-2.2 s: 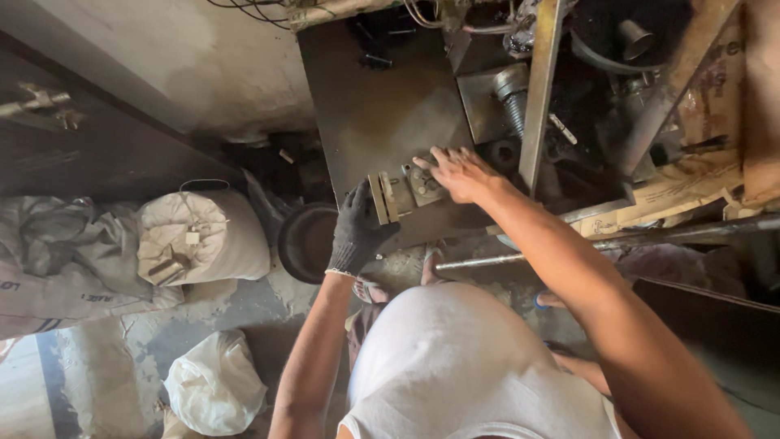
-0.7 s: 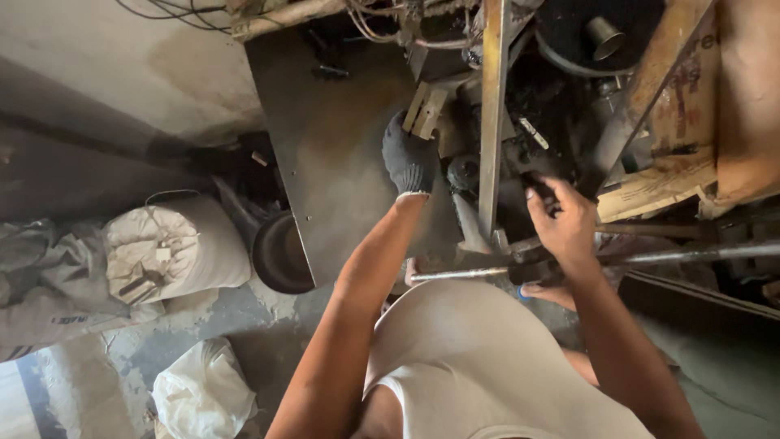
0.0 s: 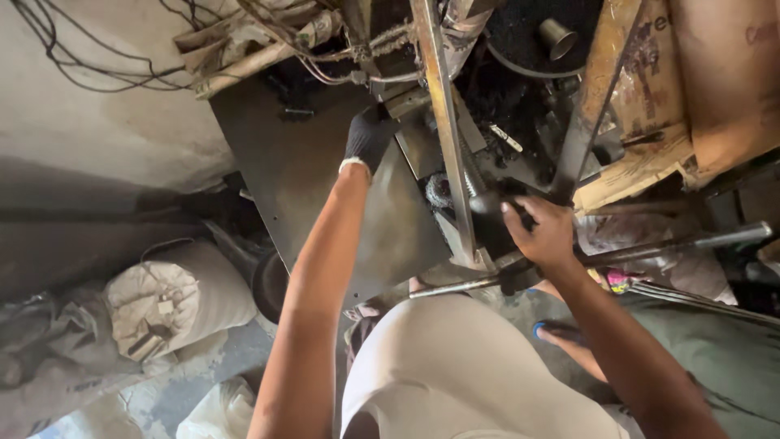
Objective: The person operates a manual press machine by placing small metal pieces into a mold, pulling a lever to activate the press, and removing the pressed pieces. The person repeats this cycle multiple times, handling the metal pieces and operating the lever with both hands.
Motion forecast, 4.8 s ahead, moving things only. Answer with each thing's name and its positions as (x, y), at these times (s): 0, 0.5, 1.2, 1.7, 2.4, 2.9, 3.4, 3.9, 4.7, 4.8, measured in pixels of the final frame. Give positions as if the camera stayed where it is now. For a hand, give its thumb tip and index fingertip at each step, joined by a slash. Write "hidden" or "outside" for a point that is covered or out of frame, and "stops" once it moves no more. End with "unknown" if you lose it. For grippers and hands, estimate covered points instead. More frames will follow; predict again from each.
steel mold block: (407, 104) (418, 95) (407, 85) stops
long steel screw handle bar: (591, 261) (591, 261) (578, 257) (556, 246) (566, 246) (558, 230) (535, 251) (525, 250) (555, 262) (555, 262)
small black switch lever: hidden hidden hidden (642, 131) (642, 131) (642, 131) (642, 131) (642, 131) (585, 94) (588, 91)
left hand: (400, 121)/(395, 110) (426, 103)/(412, 103) (352, 267)/(345, 250) (350, 282)/(348, 268) (457, 303)/(454, 281) (419, 302)/(411, 304) (417, 321)/(398, 301) (459, 161)/(435, 156) (459, 183)/(443, 180) (457, 184)/(443, 183)
right hand: (505, 207)/(513, 201) (513, 195)/(524, 192) (691, 253)/(693, 236) (459, 298)/(445, 282) (704, 185)/(711, 188) (705, 158)/(701, 162) (664, 167)/(651, 168) (672, 162)/(657, 159) (579, 99)/(575, 84) (579, 92)/(576, 81)

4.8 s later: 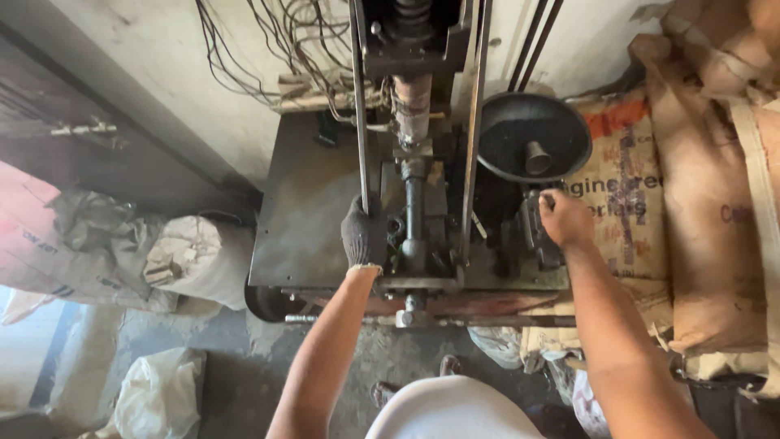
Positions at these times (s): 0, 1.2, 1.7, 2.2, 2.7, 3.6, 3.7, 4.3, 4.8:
long steel screw handle bar: (448, 321) (448, 321) (448, 321) (448, 321) (448, 321) (448, 321) (448, 321) (448, 321) (469, 313)
small black switch lever: (547, 201) (547, 201) (548, 201) (550, 202) (550, 203) (565, 213) (572, 256) (575, 269) (573, 255)
left hand: (375, 196)/(373, 198) (379, 198)/(375, 194) (377, 194)/(374, 196) (376, 195)/(375, 196) (376, 194)/(375, 195) (385, 199)/(379, 194) (389, 202)/(381, 196) (387, 210)/(374, 196) (344, 314)/(343, 308)
right hand: (540, 200)/(543, 193) (538, 198)/(544, 192) (540, 198)/(546, 191) (542, 197)/(547, 189) (545, 197)/(548, 192) (553, 211)/(569, 209) (556, 239)/(581, 224) (578, 259)/(581, 244) (575, 254)/(579, 224)

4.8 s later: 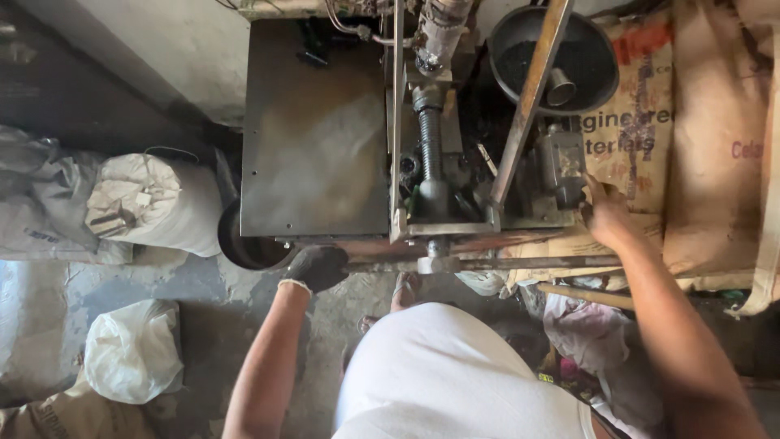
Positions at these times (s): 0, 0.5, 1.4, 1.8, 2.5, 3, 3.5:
long steel screw handle bar: (475, 263) (484, 274) (479, 260) (478, 260) (475, 256) (492, 262) (518, 273)
small black switch lever: (587, 205) (589, 197) (591, 182) (591, 182) (591, 182) (591, 182) hidden
left hand: (345, 273)/(342, 266) (340, 270)/(353, 265) (345, 266)/(355, 262) (341, 272)/(349, 261) (336, 268)/(341, 258) (346, 271)/(342, 267) (357, 276)/(359, 274)
right hand: (582, 201)/(588, 170) (454, 75)/(454, 65) (443, 269)/(442, 247) (422, 269)/(430, 248) (427, 269)/(428, 247) (622, 246)/(648, 235) (654, 259)/(653, 255)

